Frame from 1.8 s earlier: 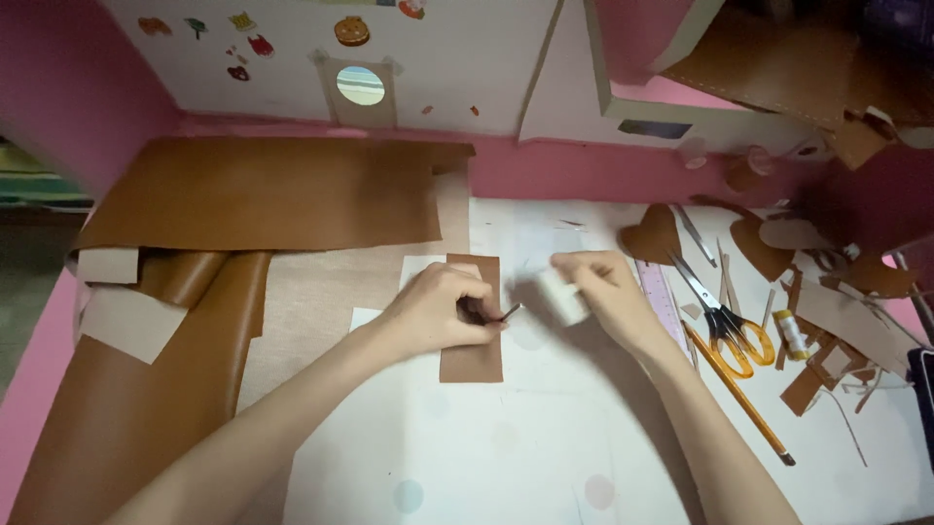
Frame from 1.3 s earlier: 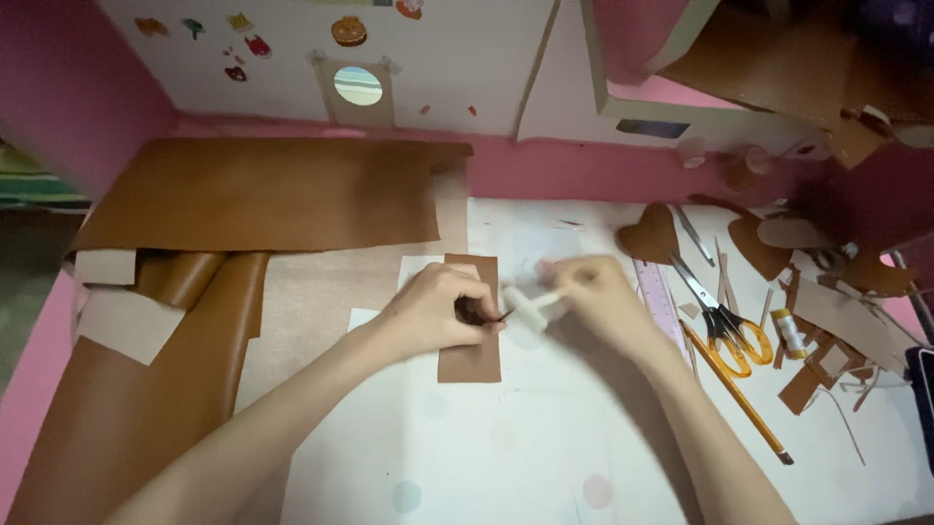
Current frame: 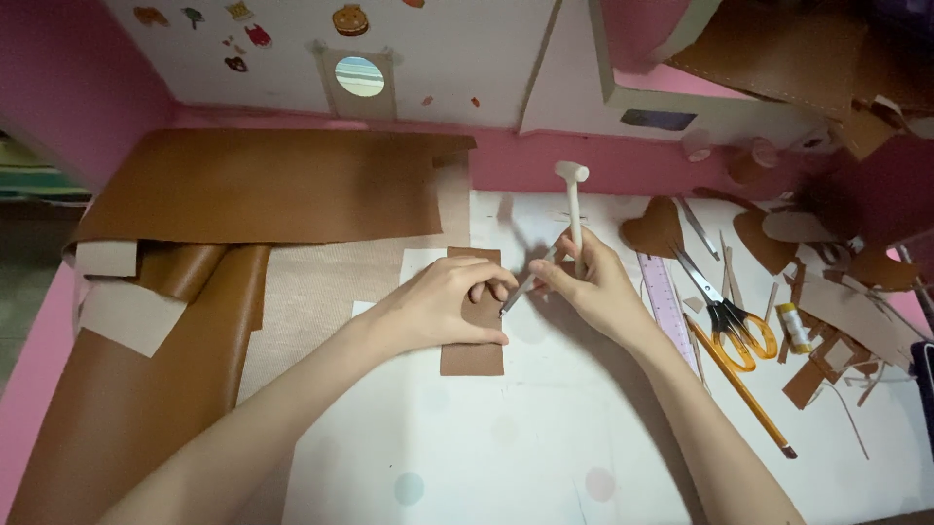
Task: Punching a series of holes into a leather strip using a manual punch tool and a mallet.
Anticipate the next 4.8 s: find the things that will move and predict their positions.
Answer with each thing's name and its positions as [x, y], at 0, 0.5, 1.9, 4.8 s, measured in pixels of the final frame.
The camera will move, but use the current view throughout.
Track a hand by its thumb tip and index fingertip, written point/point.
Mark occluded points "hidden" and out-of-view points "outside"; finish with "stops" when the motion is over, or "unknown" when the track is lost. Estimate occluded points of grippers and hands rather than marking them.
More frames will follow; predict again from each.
small white mallet: [575, 209] [575, 208] [552, 298] hidden
metal hole punch tool: [525, 286] [524, 287] [510, 318] [514, 306]
left hand: [506, 344]/[512, 287] [504, 346]/[511, 292] [491, 335]/[495, 326] [498, 326]/[491, 324]
right hand: [534, 265]/[562, 264] [532, 266]/[563, 261] [571, 241]/[598, 296] outside/[893, 289]

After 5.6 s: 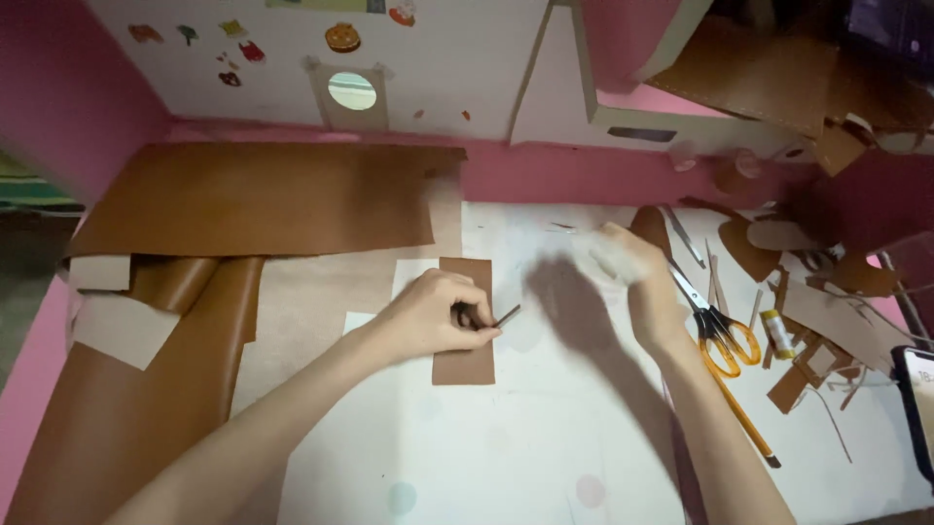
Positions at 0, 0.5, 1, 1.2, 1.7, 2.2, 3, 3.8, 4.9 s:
small white mallet: [613, 258] [549, 297] [543, 295] [518, 299] [584, 256] [590, 225] [590, 227] [565, 266] [544, 307]
metal hole punch tool: [504, 318] [506, 322] [505, 322] [506, 323] [507, 312] [517, 302] [517, 308] [511, 309] [504, 317]
left hand: [490, 341]/[490, 334] [489, 342]/[489, 335] [490, 340]/[487, 335] [493, 340]/[487, 336] [490, 335]/[491, 329] [500, 365]/[507, 297] [498, 365]/[506, 299] [495, 334]/[497, 319] [488, 342]/[494, 332]
right hand: [607, 255]/[600, 273] [569, 257]/[560, 289] [567, 264]/[556, 299] [555, 270]/[555, 294] [516, 311]/[564, 309] [531, 288]/[554, 282] [529, 291]/[561, 283] [511, 312]/[542, 311] [565, 257]/[565, 306]

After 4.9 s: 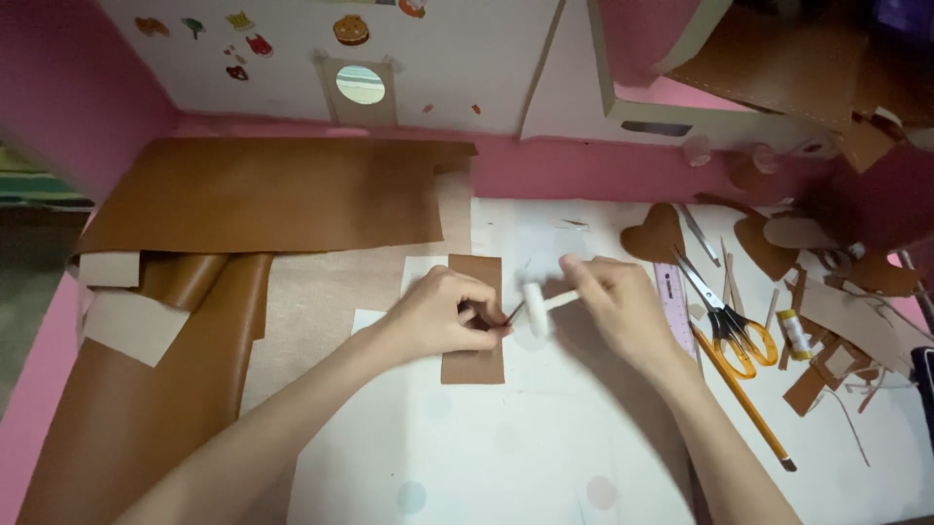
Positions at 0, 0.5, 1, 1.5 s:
small white mallet: [553, 303] [620, 275] [609, 278] [618, 264]
right hand: [575, 252]/[574, 302] [575, 278]/[565, 294] [579, 258]/[571, 301] [586, 252]/[585, 289]

